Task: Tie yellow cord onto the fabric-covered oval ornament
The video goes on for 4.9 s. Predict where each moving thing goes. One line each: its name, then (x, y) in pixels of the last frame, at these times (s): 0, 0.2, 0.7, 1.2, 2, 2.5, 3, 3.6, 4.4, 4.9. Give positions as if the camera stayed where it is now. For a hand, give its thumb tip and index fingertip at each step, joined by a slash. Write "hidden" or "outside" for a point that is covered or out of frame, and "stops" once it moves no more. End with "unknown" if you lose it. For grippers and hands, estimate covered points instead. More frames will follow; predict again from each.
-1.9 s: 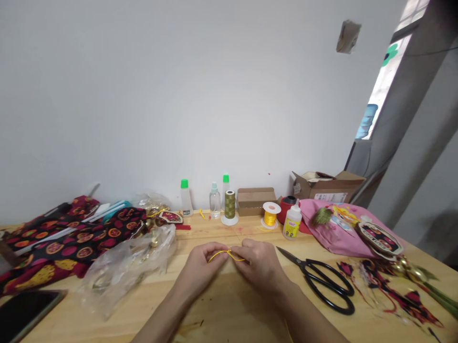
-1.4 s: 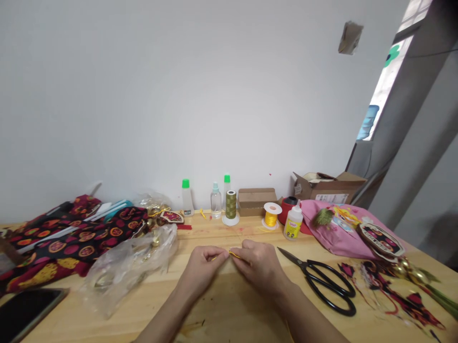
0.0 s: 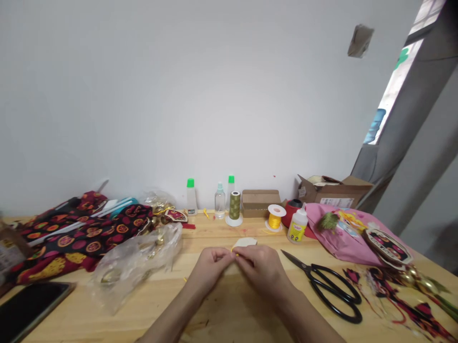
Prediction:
fabric-covered oval ornament: (245, 245) (244, 244) (240, 244) (240, 243) (242, 246) (241, 247) (236, 247) (235, 259) (242, 277) (251, 256)
length of yellow cord: (233, 252) (234, 251) (233, 251) (240, 260) (241, 250) (237, 250) (237, 245) (234, 242) (236, 247) (238, 250)
left hand: (239, 254)/(238, 267) (237, 251)/(234, 264) (234, 251)/(233, 248) (238, 256)/(236, 246) (235, 250)/(233, 243) (234, 250)/(235, 247) (234, 249)/(233, 247) (233, 245)/(234, 241) (234, 248)/(233, 249) (238, 253)/(237, 250)
right hand: (240, 256)/(233, 260) (241, 255)/(235, 258) (242, 255)/(236, 258) (240, 248)/(238, 256) (244, 257)/(244, 244) (250, 238)/(249, 243) (262, 228)/(261, 233) (264, 227)/(261, 230) (238, 253)/(236, 245) (249, 261)/(232, 258)

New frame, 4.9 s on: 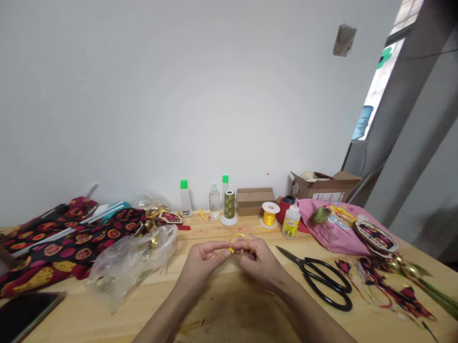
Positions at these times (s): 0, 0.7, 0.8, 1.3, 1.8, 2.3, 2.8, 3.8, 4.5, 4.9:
fabric-covered oval ornament: (245, 253) (247, 279) (248, 279) (250, 278) (243, 256) (243, 254) (247, 272) (245, 256) (236, 283) (241, 261)
length of yellow cord: (232, 249) (233, 251) (233, 251) (233, 250) (231, 251) (230, 250) (229, 256) (232, 256) (230, 255) (234, 268)
left hand: (232, 251)/(232, 249) (234, 249)/(232, 256) (234, 250)/(232, 259) (231, 247)/(231, 256) (231, 248)/(232, 254) (232, 249)/(232, 250) (233, 255)/(232, 257) (232, 250)/(231, 254) (229, 252)/(231, 254) (232, 250)/(228, 259)
right hand: (243, 258)/(226, 256) (240, 257)/(231, 262) (240, 257)/(231, 261) (241, 255)/(235, 262) (239, 252)/(232, 256) (236, 249)/(227, 250) (230, 260)/(232, 259) (233, 255)/(235, 257) (230, 255)/(233, 261) (234, 257)/(235, 260)

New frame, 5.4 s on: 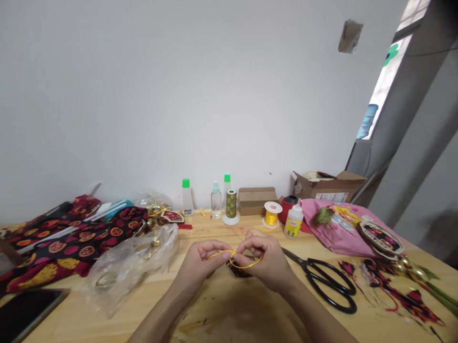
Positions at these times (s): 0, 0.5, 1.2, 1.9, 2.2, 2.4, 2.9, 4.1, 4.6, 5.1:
fabric-covered oval ornament: (242, 266) (243, 261) (244, 248) (241, 269) (239, 284) (240, 288) (234, 280) (246, 259) (250, 266) (244, 254)
left hand: (233, 252)/(232, 255) (231, 251)/(231, 256) (231, 250)/(229, 257) (231, 255)/(232, 254) (234, 255)/(231, 257) (233, 252)/(229, 258) (229, 249)/(229, 254) (230, 249)/(232, 256) (239, 264)/(243, 272) (232, 252)/(226, 267)
right hand: (234, 255)/(236, 258) (235, 258)/(236, 259) (242, 253)/(239, 258) (237, 256)/(235, 260) (232, 258)/(235, 262) (235, 256)/(234, 254) (253, 228)/(246, 238) (253, 230)/(247, 240) (245, 233)/(243, 246) (234, 250)/(231, 259)

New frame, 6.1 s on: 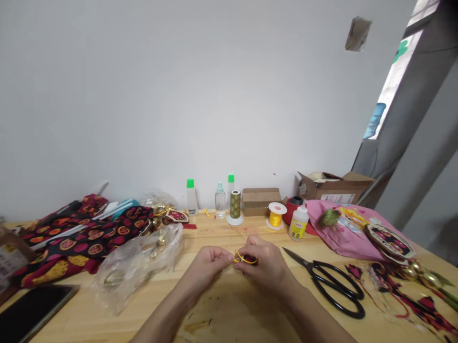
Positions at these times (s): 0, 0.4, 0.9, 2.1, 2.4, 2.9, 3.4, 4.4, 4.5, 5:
fabric-covered oval ornament: (250, 259) (259, 276) (258, 275) (252, 270) (255, 271) (257, 271) (255, 272) (248, 252) (248, 250) (252, 248)
left hand: (238, 253)/(236, 269) (241, 257)/(238, 275) (240, 258)/(243, 265) (231, 255)/(223, 266) (233, 256)/(224, 266) (236, 260)/(232, 267) (234, 260)/(227, 269) unknown
right hand: (237, 263)/(238, 264) (244, 242)/(250, 260) (246, 237)/(243, 245) (244, 241)/(243, 250) (249, 237)/(249, 249) (247, 237)/(244, 244) (246, 238)/(242, 246) (244, 251)/(237, 255) (245, 250)/(237, 254) (247, 248)/(239, 253)

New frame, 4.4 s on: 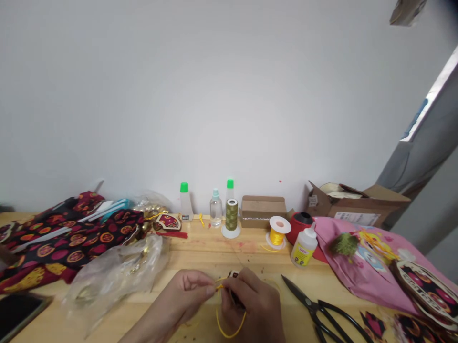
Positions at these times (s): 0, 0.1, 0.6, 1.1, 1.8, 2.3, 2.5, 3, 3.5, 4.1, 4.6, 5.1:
fabric-covered oval ornament: (235, 288) (235, 286) (239, 285) (238, 289) (240, 289) (238, 290) (235, 292) (236, 300) (234, 292) (232, 292) (230, 284) (238, 298)
right hand: (230, 287)/(221, 290) (231, 286)/(221, 289) (233, 285)/(224, 289) (231, 291)/(221, 291) (232, 286)/(223, 285) (236, 289)/(227, 291) (235, 290)/(228, 299) (228, 289)/(225, 301) (233, 292)/(225, 299) (230, 293)/(222, 297) (221, 295)/(227, 300) (218, 300)/(218, 296)

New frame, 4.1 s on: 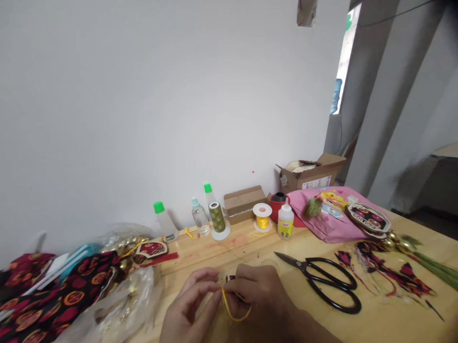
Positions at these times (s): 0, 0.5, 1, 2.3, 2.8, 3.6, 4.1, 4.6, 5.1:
fabric-covered oval ornament: (235, 288) (232, 282) (242, 291) (244, 293) (242, 290) (238, 273) (236, 272) stops
length of yellow cord: (223, 293) (224, 296) (224, 295) (236, 303) (231, 303) (224, 300) (221, 304) (218, 301) (220, 299)
left hand: (219, 293)/(222, 295) (226, 288)/(230, 297) (219, 292)/(221, 309) (240, 312)/(244, 318) (232, 303)/(235, 311) (219, 294)/(209, 326) (222, 297)/(224, 308) (218, 296)/(221, 302) (218, 296)/(217, 298)
right hand: (233, 289)/(227, 297) (226, 296)/(233, 297) (224, 302)/(223, 298) (228, 261)/(220, 276) (239, 252)/(226, 273) (225, 306)/(220, 299) (227, 298)/(228, 302) (224, 301)/(224, 300) (227, 295)/(227, 297)

